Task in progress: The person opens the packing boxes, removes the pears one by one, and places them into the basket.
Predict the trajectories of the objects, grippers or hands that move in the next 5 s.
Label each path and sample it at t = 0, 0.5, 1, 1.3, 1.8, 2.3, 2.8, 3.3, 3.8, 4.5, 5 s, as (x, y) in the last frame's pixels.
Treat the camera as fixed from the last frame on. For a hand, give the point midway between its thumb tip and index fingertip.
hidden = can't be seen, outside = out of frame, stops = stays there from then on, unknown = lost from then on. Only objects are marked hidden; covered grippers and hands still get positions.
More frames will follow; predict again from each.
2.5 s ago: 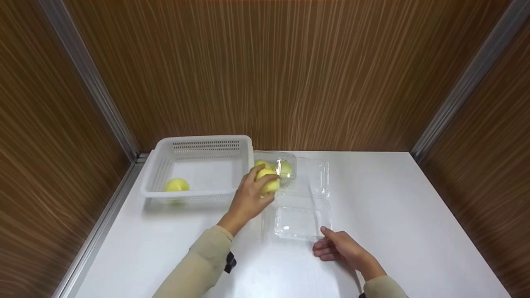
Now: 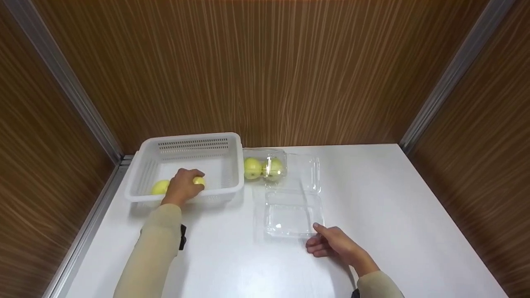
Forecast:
clear plastic clamshell box: (292, 204) (293, 204) (293, 204) (293, 204) (289, 205) (290, 205) (299, 204) (319, 195) (325, 183) (333, 174) (335, 171)
left hand: (208, 178) (208, 180) (208, 180) (209, 177) (274, 211) (281, 224) (290, 222) (304, 207) (312, 194) (320, 183) (323, 180)
right hand: (316, 232) (315, 233) (315, 233) (315, 232) (316, 232) (327, 217) (317, 219) (330, 208) (338, 194) (345, 183) (347, 181)

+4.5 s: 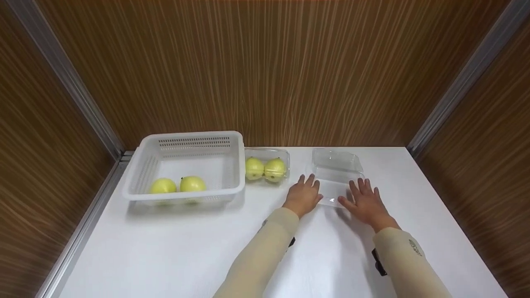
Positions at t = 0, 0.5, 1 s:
left hand: (324, 186) (327, 184) (294, 164)
right hand: (349, 187) (352, 185) (327, 174)

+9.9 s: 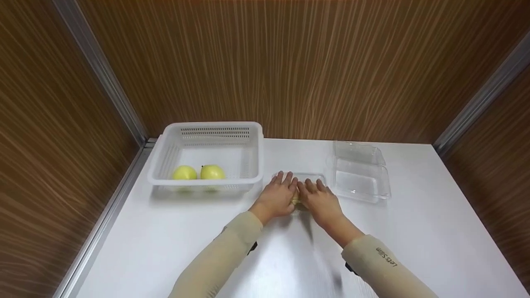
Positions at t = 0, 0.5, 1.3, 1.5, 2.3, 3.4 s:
left hand: (299, 189) (300, 189) (293, 188) (293, 188) (291, 183) (289, 156)
right hand: (309, 190) (312, 191) (316, 195) (315, 195) (318, 187) (332, 159)

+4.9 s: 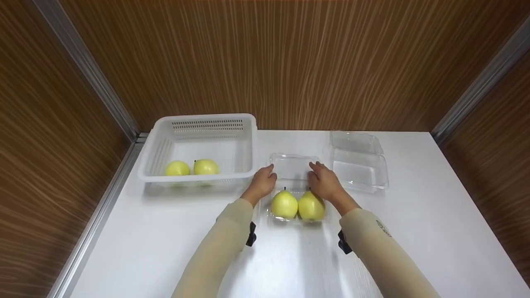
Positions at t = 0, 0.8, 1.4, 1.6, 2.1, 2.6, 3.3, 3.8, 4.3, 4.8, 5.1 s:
yellow pear: (284, 204) (287, 207) (288, 201) (287, 198) (287, 197) (287, 196) (288, 194) (287, 186) (266, 172) (248, 161) (238, 158)
left hand: (278, 166) (299, 200) (303, 198) (303, 195) (303, 193) (299, 194) (301, 192) (300, 187) (280, 172) (261, 158) (252, 153)
right hand: (314, 165) (331, 185) (325, 213) (320, 211) stops

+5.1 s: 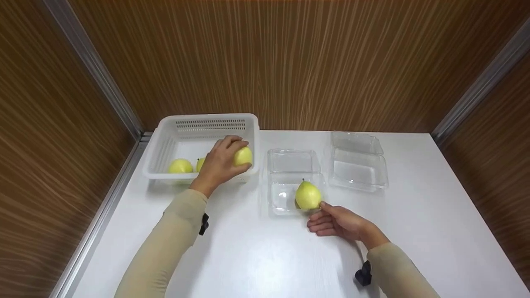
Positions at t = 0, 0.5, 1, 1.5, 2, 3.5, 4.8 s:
left hand: (254, 152) (245, 154) (249, 156) (250, 158) (249, 159) (249, 159) (311, 184)

